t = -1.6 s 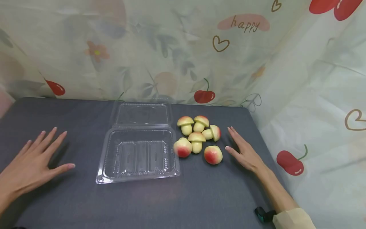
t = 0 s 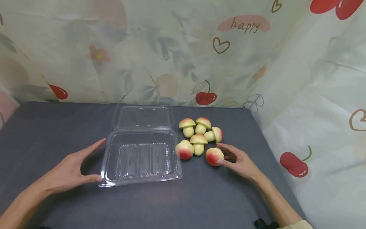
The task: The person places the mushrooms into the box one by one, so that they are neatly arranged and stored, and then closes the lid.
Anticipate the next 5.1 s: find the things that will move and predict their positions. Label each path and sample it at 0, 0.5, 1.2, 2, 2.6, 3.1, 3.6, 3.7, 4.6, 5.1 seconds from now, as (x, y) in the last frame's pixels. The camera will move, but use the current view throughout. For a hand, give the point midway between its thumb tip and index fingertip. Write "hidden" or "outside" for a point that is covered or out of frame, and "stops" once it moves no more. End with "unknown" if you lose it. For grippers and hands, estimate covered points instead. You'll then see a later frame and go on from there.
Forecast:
cream mushroom with red cap: (215, 156) (215, 156) (216, 156) (214, 157) (208, 152) (200, 151) (188, 150) (186, 150) (162, 153) (151, 156)
left hand: (108, 157) (114, 158) (116, 157) stops
right hand: (217, 152) (213, 152) (213, 152) (212, 153) (208, 150) (199, 148) (188, 147) (186, 148) (162, 150) (152, 152)

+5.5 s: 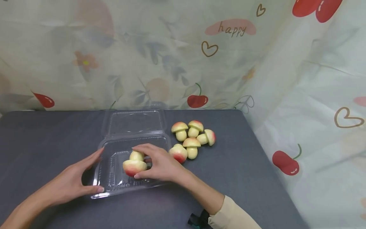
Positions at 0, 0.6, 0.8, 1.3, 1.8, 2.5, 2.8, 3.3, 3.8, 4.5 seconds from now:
cream mushroom with red cap: (135, 165) (125, 170) (123, 171) (116, 176) stops
right hand: (136, 161) (126, 165) (124, 167) (118, 172) (119, 170) (134, 158) (142, 154) (161, 148) (178, 141) (194, 133)

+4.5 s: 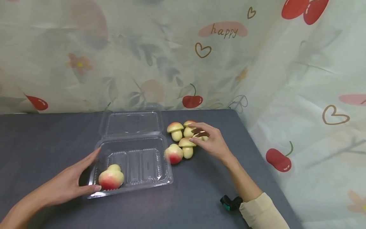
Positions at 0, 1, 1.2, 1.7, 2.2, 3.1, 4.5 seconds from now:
cream mushroom with red cap: (203, 135) (203, 135) (203, 135) (203, 135) (201, 138) (205, 137) (197, 129)
right hand: (189, 133) (201, 127) (202, 128) (202, 132) (201, 135) (205, 133) (198, 126)

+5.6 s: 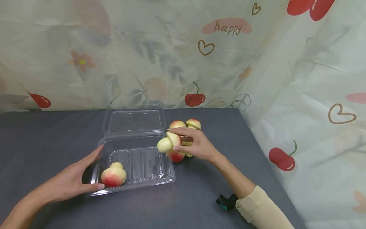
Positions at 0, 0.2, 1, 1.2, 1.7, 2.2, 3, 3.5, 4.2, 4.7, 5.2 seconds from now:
cream mushroom with red cap: (170, 142) (163, 146) (143, 158) (139, 162) (136, 168) stops
right hand: (173, 140) (167, 143) (145, 155) (141, 159) (138, 162) (137, 162) (153, 148) (169, 142) (187, 139) (191, 141) (188, 146)

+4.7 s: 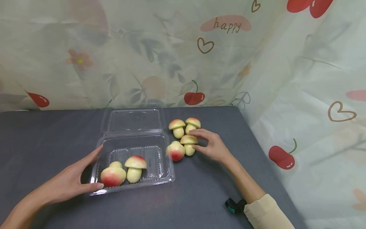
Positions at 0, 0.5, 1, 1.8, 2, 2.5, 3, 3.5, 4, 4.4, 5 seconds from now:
cream mushroom with red cap: (189, 144) (191, 148) (190, 147) (191, 139) (189, 138) (180, 141) (170, 147) (162, 153) (157, 160) (156, 163) (156, 165)
right hand: (191, 140) (188, 144) (188, 146) (190, 138) (189, 138) (180, 141) (170, 146) (161, 153) (156, 160) (154, 163) (154, 166)

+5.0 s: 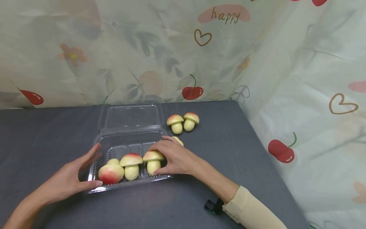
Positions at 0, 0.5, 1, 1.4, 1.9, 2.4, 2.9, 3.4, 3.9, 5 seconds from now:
cream mushroom with red cap: (176, 142) (176, 142) (176, 142) (176, 142) (174, 147) (173, 146) (176, 146) (178, 142) (173, 140) (149, 140)
right hand: (152, 163) (155, 156) (164, 148) (171, 145) (174, 145) (173, 145) (177, 143) (179, 140) (174, 137) (154, 138)

